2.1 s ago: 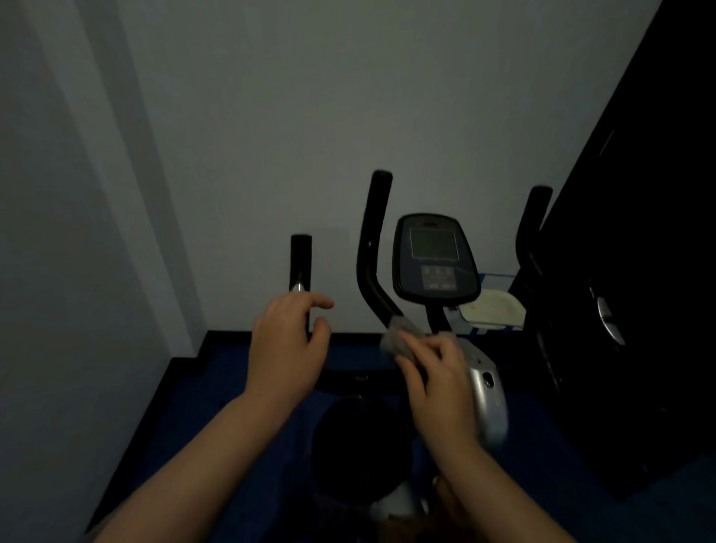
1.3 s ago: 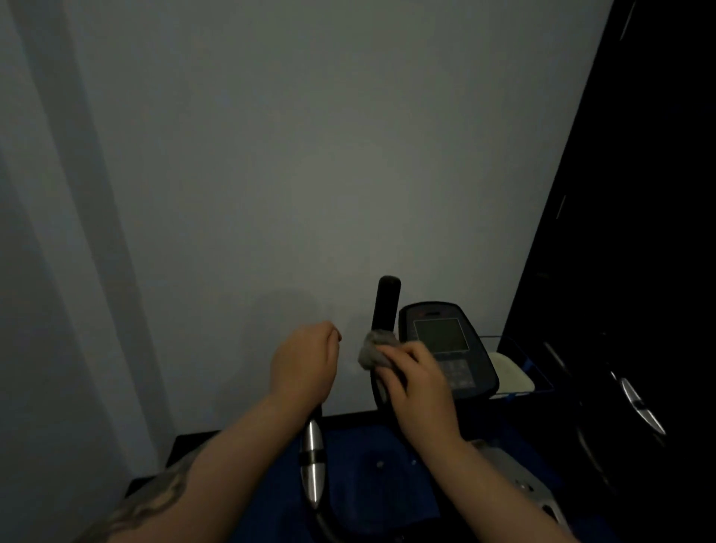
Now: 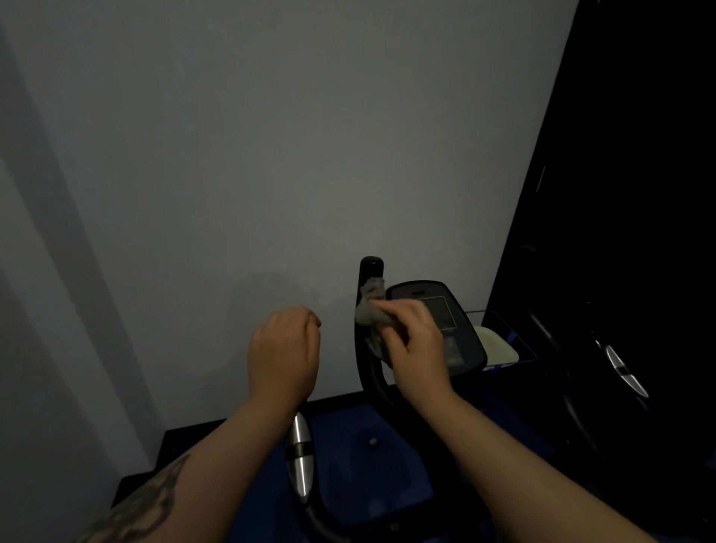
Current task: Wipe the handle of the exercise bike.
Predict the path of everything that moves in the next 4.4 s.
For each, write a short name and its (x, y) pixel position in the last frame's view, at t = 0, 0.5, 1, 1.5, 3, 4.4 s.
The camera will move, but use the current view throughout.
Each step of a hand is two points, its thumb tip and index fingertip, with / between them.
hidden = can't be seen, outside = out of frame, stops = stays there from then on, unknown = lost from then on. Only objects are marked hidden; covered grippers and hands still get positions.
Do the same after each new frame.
grey cleaning cloth: (373, 310) (391, 319) (400, 289) (378, 312) (371, 384) (358, 332)
right hand: (384, 323)/(371, 301) (394, 305)/(391, 304) (397, 288)/(389, 278) (375, 320)/(375, 335) (370, 403)/(366, 373) (353, 337)/(349, 315)

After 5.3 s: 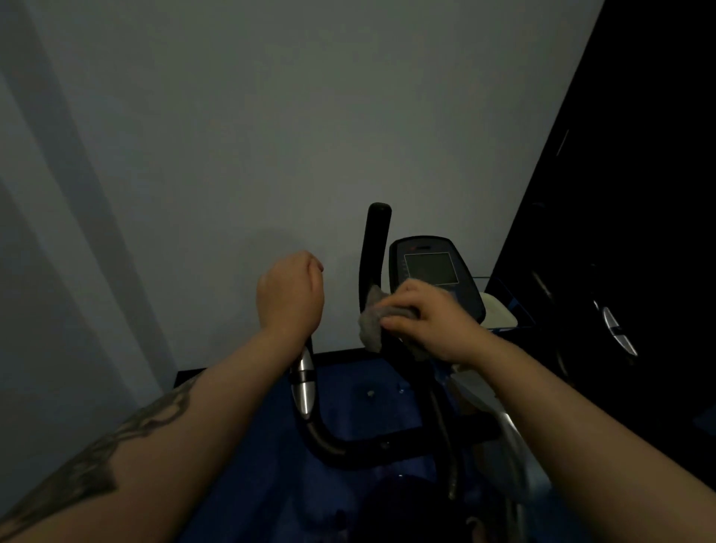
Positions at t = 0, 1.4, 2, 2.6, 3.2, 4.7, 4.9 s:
grey cleaning cloth: (377, 319) (384, 330) (437, 406) (453, 457) (453, 451) (506, 422) (480, 395)
left hand: (306, 261)/(316, 271) (361, 356)/(370, 326) (377, 444)/(380, 425) (392, 446)/(382, 465) (388, 448)/(386, 478) (422, 458)/(411, 467) (404, 455)/(411, 463)
right hand: (380, 317)/(367, 304) (386, 330)/(381, 313) (440, 414)/(435, 388) (454, 451)/(448, 430) (454, 462)/(451, 427) (520, 456)/(512, 418) (484, 411)/(471, 393)

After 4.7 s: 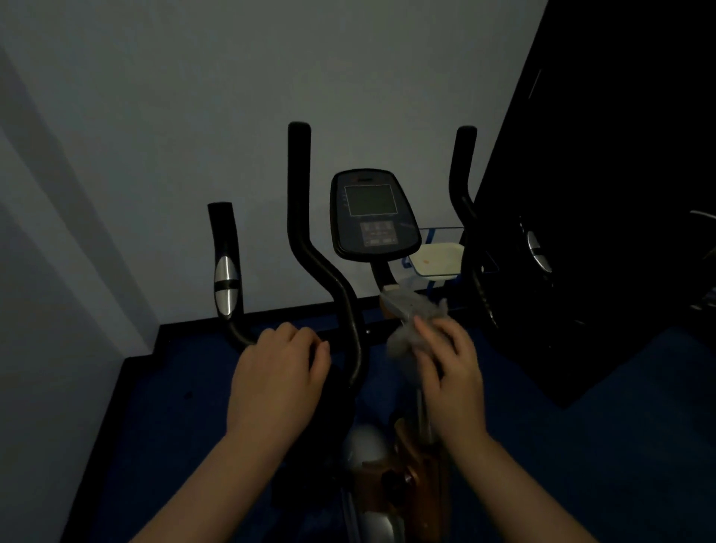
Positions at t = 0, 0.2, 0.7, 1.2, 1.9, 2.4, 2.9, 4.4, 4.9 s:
grey cleaning cloth: (411, 321) (391, 301) (378, 297) (314, 334) (285, 334) (223, 319) (211, 252) (251, 344) (261, 345)
left hand: (322, 344)/(317, 355) (306, 342)/(313, 349) (281, 362)/(293, 358) (272, 368)/(284, 361) (275, 366)/(284, 367) (167, 266)/(192, 240) (189, 228)/(210, 200) (222, 328)/(230, 289) (212, 324)/(224, 289)
right hand: (421, 349)/(416, 318) (392, 313)/(386, 301) (387, 297)/(374, 281) (325, 343)/(302, 329) (278, 342)/(267, 328) (221, 302)/(240, 307) (206, 245)/(234, 228) (246, 351)/(247, 350) (255, 348)/(264, 342)

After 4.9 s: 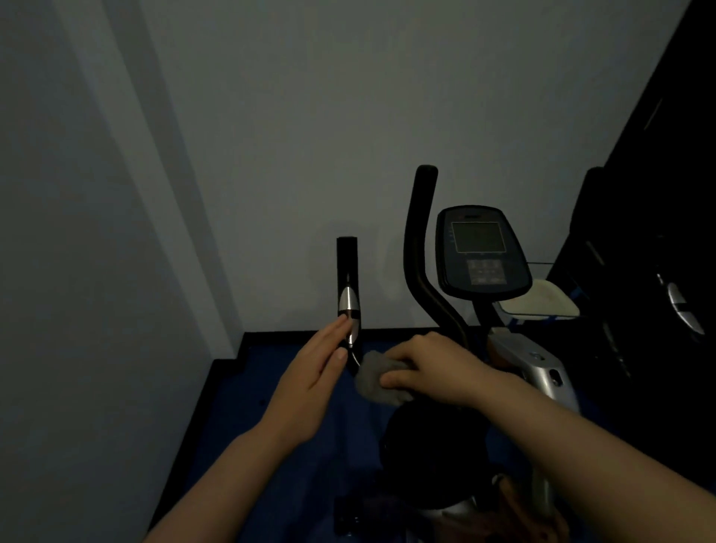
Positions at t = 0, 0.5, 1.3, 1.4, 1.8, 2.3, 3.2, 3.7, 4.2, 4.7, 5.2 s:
grey cleaning cloth: (379, 377) (349, 311) (347, 283) (352, 272) (349, 278) (379, 371) (412, 382) (362, 365) (352, 282) (345, 270) (360, 347)
left hand: (344, 353)/(354, 320) (337, 261)/(340, 235) (333, 260)/(341, 236) (335, 258)/(340, 234) (340, 262)/(340, 236) (365, 343)/(371, 313) (346, 363)/(354, 330) (332, 313)/(346, 296) (336, 261)/(341, 231) (334, 259)/(339, 232) (344, 316)/(351, 285)
right hand: (376, 381)/(380, 375) (343, 286)/(349, 305) (342, 264)/(339, 259) (348, 251)/(344, 252) (344, 261)/(340, 266) (373, 378)/(374, 350) (417, 381)/(402, 367) (351, 358)/(360, 342) (357, 266)/(360, 261) (351, 264)/(347, 256) (343, 330)/(343, 316)

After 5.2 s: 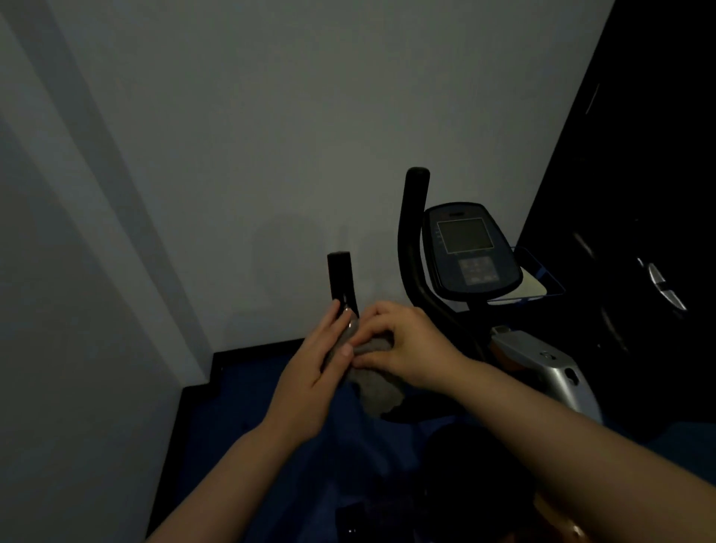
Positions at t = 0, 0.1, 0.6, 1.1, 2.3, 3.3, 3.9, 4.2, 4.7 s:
grey cleaning cloth: (371, 375) (378, 405) (435, 409) (450, 440) (496, 378) (431, 415) (458, 422) (483, 428) (463, 419)
left hand: (352, 344)/(351, 306) (356, 361)/(354, 320) (383, 399)/(375, 354) (418, 447)/(429, 423) (427, 403)/(445, 397) (412, 419)/(425, 414) (414, 422)/(437, 422) (419, 421)/(443, 422) (421, 423)/(439, 419)
right hand: (350, 358)/(347, 341) (370, 401)/(359, 384) (440, 401)/(415, 385) (457, 426)/(441, 412) (506, 383)/(508, 377) (445, 394)/(432, 396) (490, 424)/(478, 422) (524, 448)/(494, 427) (486, 422)/(469, 408)

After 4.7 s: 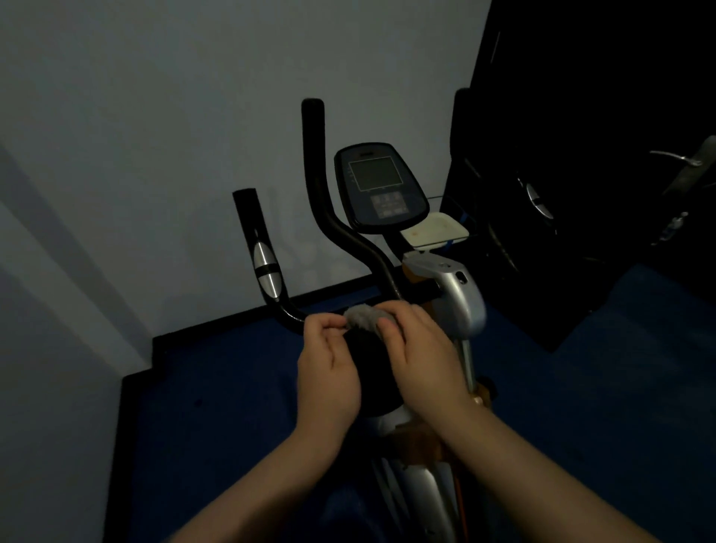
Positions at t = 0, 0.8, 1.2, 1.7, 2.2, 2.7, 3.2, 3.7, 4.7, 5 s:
grey cleaning cloth: (366, 318) (364, 321) (353, 335) (357, 328) (419, 319) (410, 297) (408, 283) (403, 284) (340, 203) (317, 202)
left hand: (331, 328)/(346, 322) (317, 338)/(336, 336) (312, 346)/(341, 348) (320, 314)/(341, 320) (350, 297)/(359, 319) (344, 301)/(353, 325) (345, 303)/(359, 319) (345, 305)/(356, 318) (278, 201)/(276, 189) (280, 197)/(279, 195)
right hand: (383, 316)/(371, 310) (360, 326)/(354, 304) (354, 350)/(345, 329) (370, 368)/(361, 345) (423, 329)/(406, 310) (404, 290)/(403, 282) (402, 275)/(406, 276) (397, 278)/(402, 281) (343, 202)/(346, 201) (322, 208)/(321, 201)

